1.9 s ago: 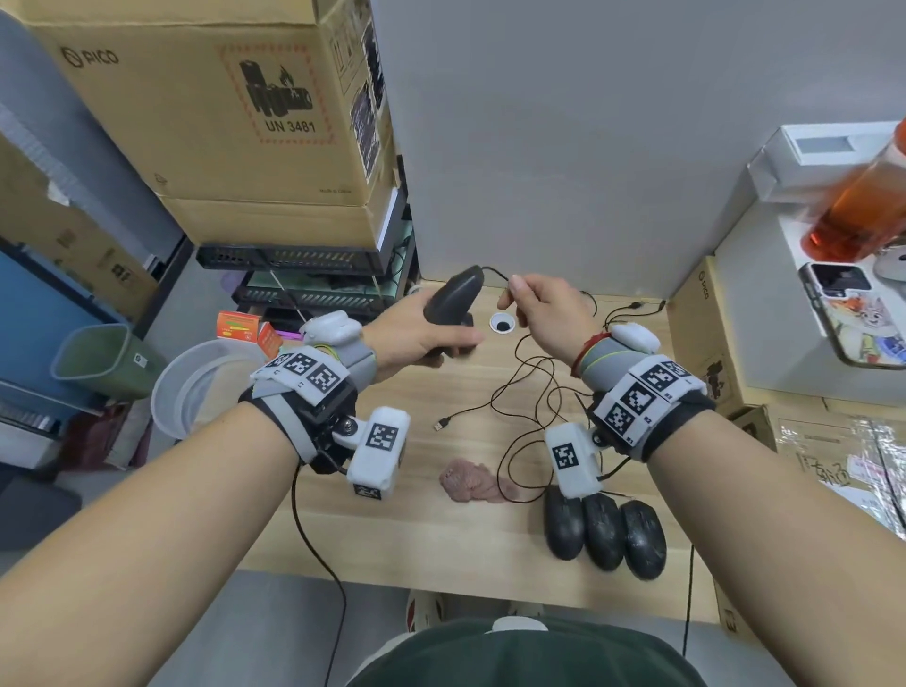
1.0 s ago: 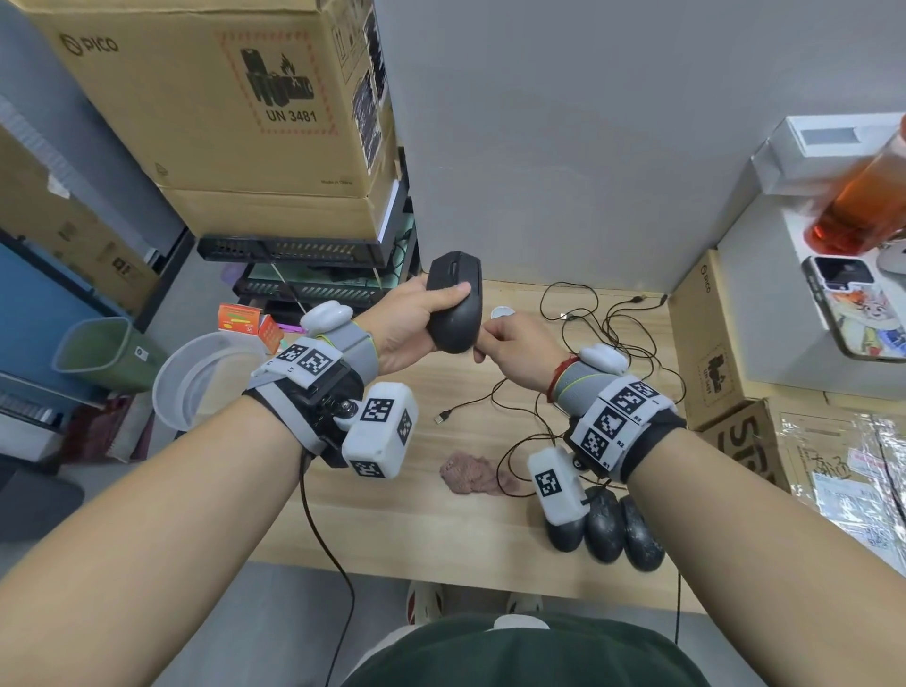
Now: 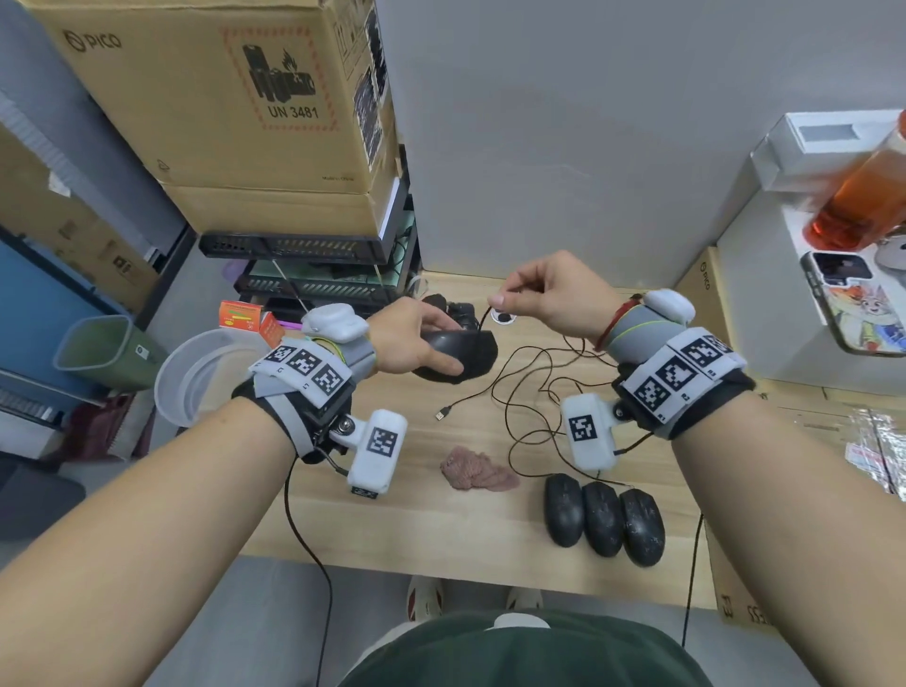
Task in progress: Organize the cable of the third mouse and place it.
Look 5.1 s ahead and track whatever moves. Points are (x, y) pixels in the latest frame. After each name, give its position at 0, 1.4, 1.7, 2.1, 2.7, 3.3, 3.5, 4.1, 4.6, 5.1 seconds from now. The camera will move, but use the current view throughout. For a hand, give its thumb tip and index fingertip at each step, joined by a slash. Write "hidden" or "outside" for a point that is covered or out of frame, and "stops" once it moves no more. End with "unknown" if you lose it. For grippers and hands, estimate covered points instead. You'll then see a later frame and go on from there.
black wired mouse: (460, 353) (453, 330) (489, 348) (465, 282) (493, 335) (452, 305) (476, 331) (468, 252) (489, 322) (448, 264)
left hand: (463, 371)/(462, 338) (465, 343)/(463, 303) (478, 365)/(471, 316) (466, 306)/(446, 264) (482, 355)/(486, 307) (468, 319)/(454, 280) (471, 342)/(475, 305) (460, 268)/(433, 233) (483, 335)/(471, 290) (454, 272)/(420, 242)
right hand: (492, 296)/(505, 308) (476, 313)/(487, 330) (491, 285)/(500, 305) (478, 325)/(479, 354) (508, 274)/(513, 291) (473, 307)/(478, 330) (476, 294)/(493, 307) (478, 298)/(470, 331) (494, 250)/(500, 277) (478, 304)/(476, 331)

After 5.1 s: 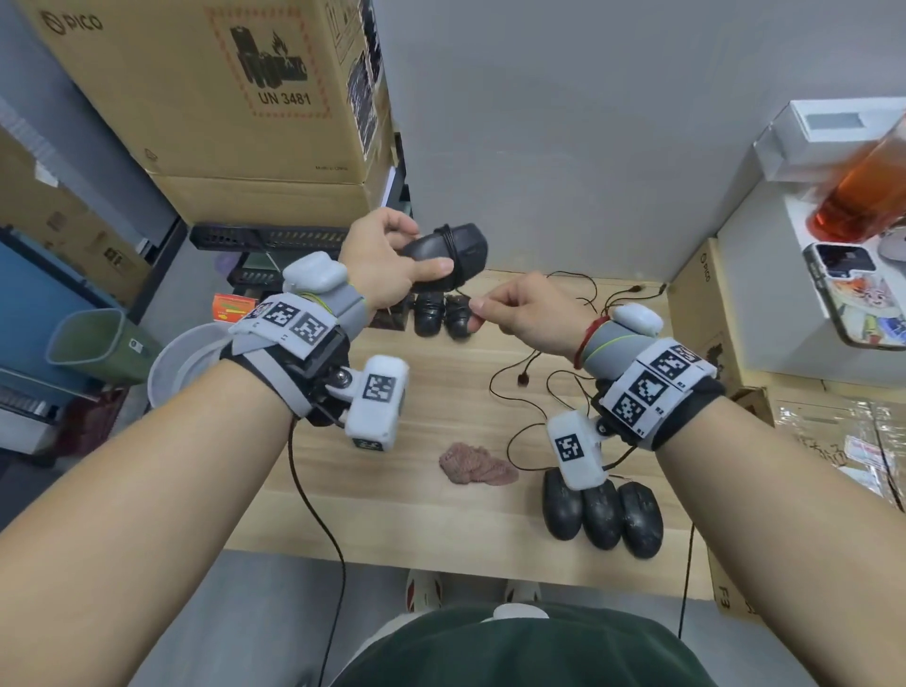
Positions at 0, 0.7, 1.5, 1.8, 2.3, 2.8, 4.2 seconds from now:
black wired mouse: (446, 256) (498, 271) (445, 294) (444, 302) (446, 345) (425, 417) (459, 388)
pink cloth: (476, 465) (476, 465) (476, 465) (476, 465) (476, 465) (459, 461) (501, 358)
left hand: (452, 265)/(416, 234) (480, 289)/(466, 250) (456, 291)/(465, 287) (453, 291)/(466, 290) (450, 335)/(459, 331) (426, 411)/(434, 404) (459, 385)/(470, 377)
right hand: (477, 298)/(475, 325) (515, 282)/(520, 294) (467, 294)/(455, 282) (488, 311)/(472, 290) (488, 398)/(497, 393) (455, 483)/(472, 457) (500, 350)/(505, 356)

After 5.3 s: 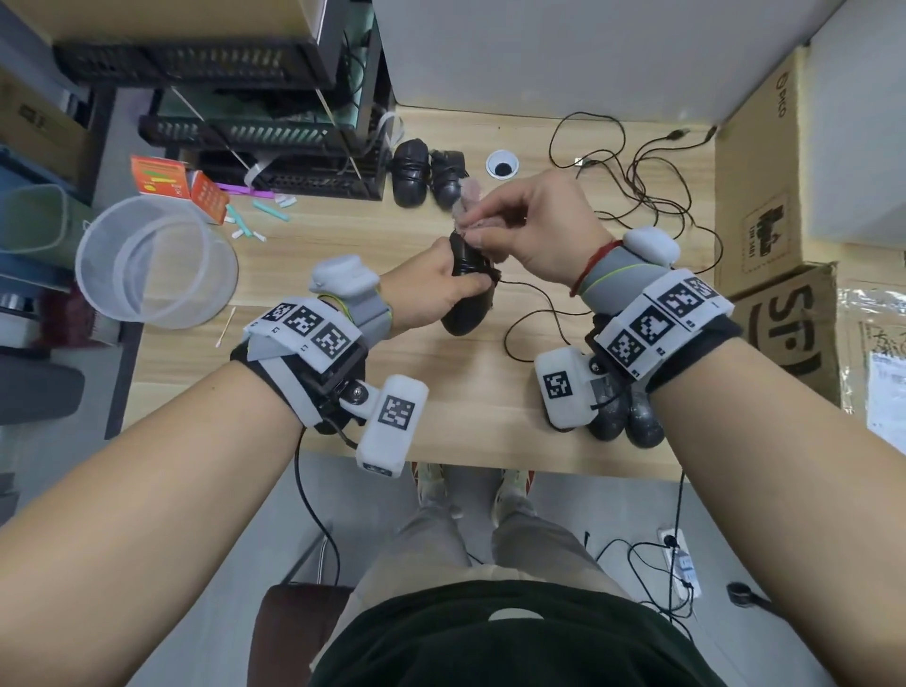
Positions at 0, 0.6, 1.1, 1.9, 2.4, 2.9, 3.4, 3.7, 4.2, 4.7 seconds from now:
black wired mouse: (469, 286) (489, 286) (451, 228) (455, 185) (475, 163) (495, 169) (489, 173) (490, 181) stops
pink cloth: (469, 198) (460, 198) (474, 172) (466, 381) stops
left hand: (497, 281)/(497, 262) (509, 261)/(523, 250) (451, 195)/(481, 197) (457, 170)/(469, 172) (481, 157)/(485, 158) (488, 185)/(490, 171) (466, 191)/(472, 178) (477, 205)/(481, 189) (468, 207)/(483, 197) (470, 239)/(469, 233)
right hand: (468, 239)/(463, 224) (487, 232)/(476, 222) (474, 234)/(474, 221) (501, 211)/(498, 215) (484, 158)/(483, 167) (506, 176)/(507, 173) (507, 176)/(497, 177) (497, 176)/(506, 179) (499, 180)/(508, 187) (507, 193)/(509, 196)

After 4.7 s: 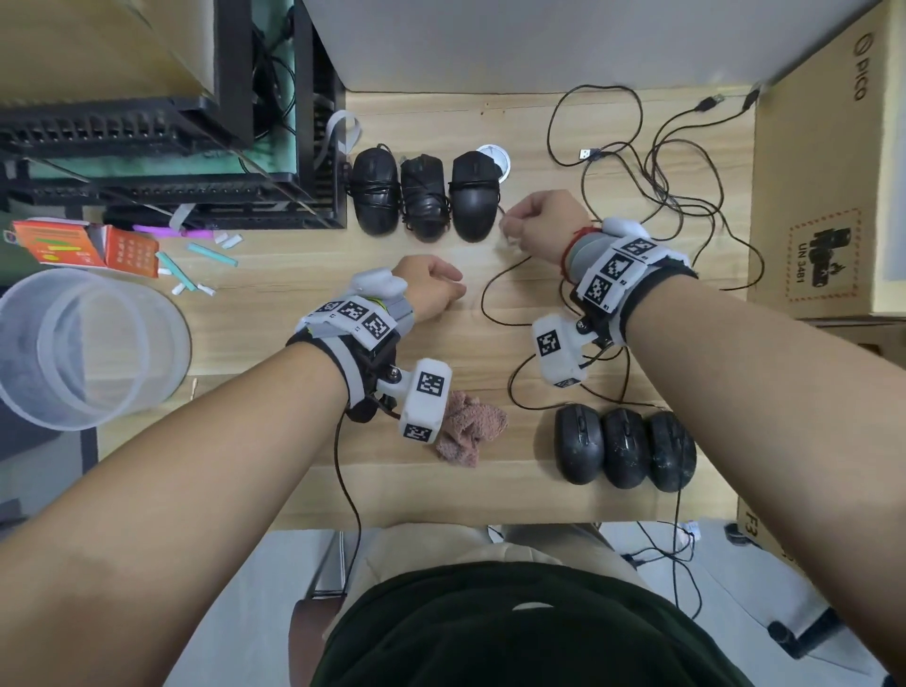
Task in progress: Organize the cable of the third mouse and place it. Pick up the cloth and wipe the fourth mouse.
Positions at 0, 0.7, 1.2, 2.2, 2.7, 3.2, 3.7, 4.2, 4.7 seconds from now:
pink cloth: (467, 426) (467, 426) (597, 419) (538, 412) (519, 322) (500, 334) (478, 337) (505, 298) (559, 221)
black wired mouse: hidden (569, 438) (569, 438) (492, 410) (464, 359) (451, 351) (428, 301) (436, 295) (475, 313)
left hand: (461, 286)/(459, 277) (492, 441)/(477, 439) (543, 416)/(549, 432) (488, 401)/(522, 416) (462, 344)/(542, 373) (442, 317)/(546, 372) (416, 289)/(505, 300) (418, 275)/(514, 300) (478, 279)/(548, 333)
right hand: (501, 223)/(504, 225) (500, 423)/(500, 410) (604, 430)/(609, 418) (576, 450)/(567, 443) (529, 424)/(529, 378) (489, 453)/(507, 405) (454, 493)/(494, 435) (488, 392)/(541, 346) (539, 297)/(597, 260)

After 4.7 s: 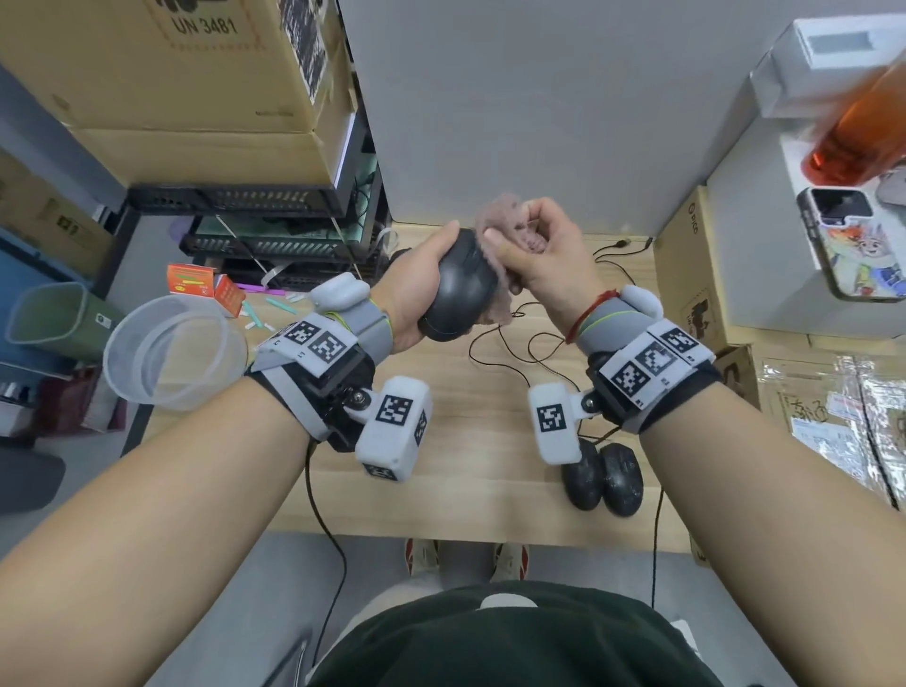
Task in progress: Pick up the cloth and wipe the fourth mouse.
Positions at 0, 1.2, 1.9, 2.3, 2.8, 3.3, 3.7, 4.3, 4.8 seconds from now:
pink cloth: (505, 244) (482, 227) (461, 291) (469, 266) (461, 303) (499, 321) (463, 289) (486, 257) (483, 266)
black wired mouse: (459, 286) (459, 285) (438, 269) (444, 279) (443, 265) (441, 263) (442, 276) (450, 290) (447, 304)
left hand: (456, 222)/(489, 261) (455, 239)/(493, 262) (429, 231)/(459, 231) (433, 232)/(461, 225) (438, 234)/(443, 229) (425, 224)/(441, 228) (433, 224)/(483, 261) (447, 218)/(490, 261) (487, 321)/(451, 266)
right hand: (484, 238)/(511, 230) (474, 223)/(479, 218) (435, 305)/(442, 288) (442, 286)/(457, 269) (442, 333)/(445, 313) (477, 304)/(491, 292) (459, 306)/(464, 289) (468, 246)/(467, 229) (463, 266)/(468, 245)

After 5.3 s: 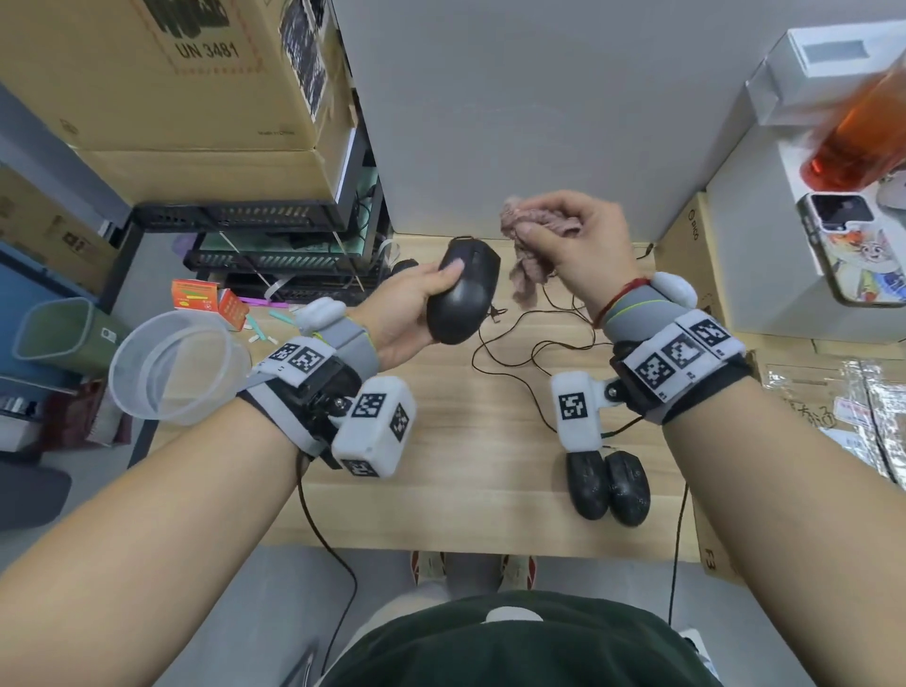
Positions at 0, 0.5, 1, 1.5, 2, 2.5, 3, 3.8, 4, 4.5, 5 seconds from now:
pink cloth: (529, 242) (522, 239) (506, 252) (484, 275) (483, 263) (487, 303) (490, 291) (499, 257) (457, 305) (477, 299) (489, 252)
black wired mouse: (462, 290) (464, 295) (460, 277) (448, 272) (455, 281) (449, 268) (454, 288) (459, 284) (454, 264) (448, 273) (461, 293)
left hand: (465, 274)/(473, 275) (466, 276)/(481, 279) (439, 246)/(484, 246) (448, 246)/(475, 264) (455, 255)/(486, 265) (441, 243)/(466, 260) (451, 218)/(504, 277) (446, 243)/(486, 246) (435, 232)/(485, 269) (431, 227)/(475, 254) (447, 229)/(500, 259)
right hand: (513, 230)/(517, 216) (506, 235)/(503, 219) (488, 256)/(491, 237) (462, 284)/(462, 270) (461, 276)/(462, 267) (476, 315)/(471, 299) (473, 294)/(480, 278) (472, 255)/(482, 242) (439, 327)/(439, 310) (471, 305)/(471, 287) (459, 245)/(463, 231)

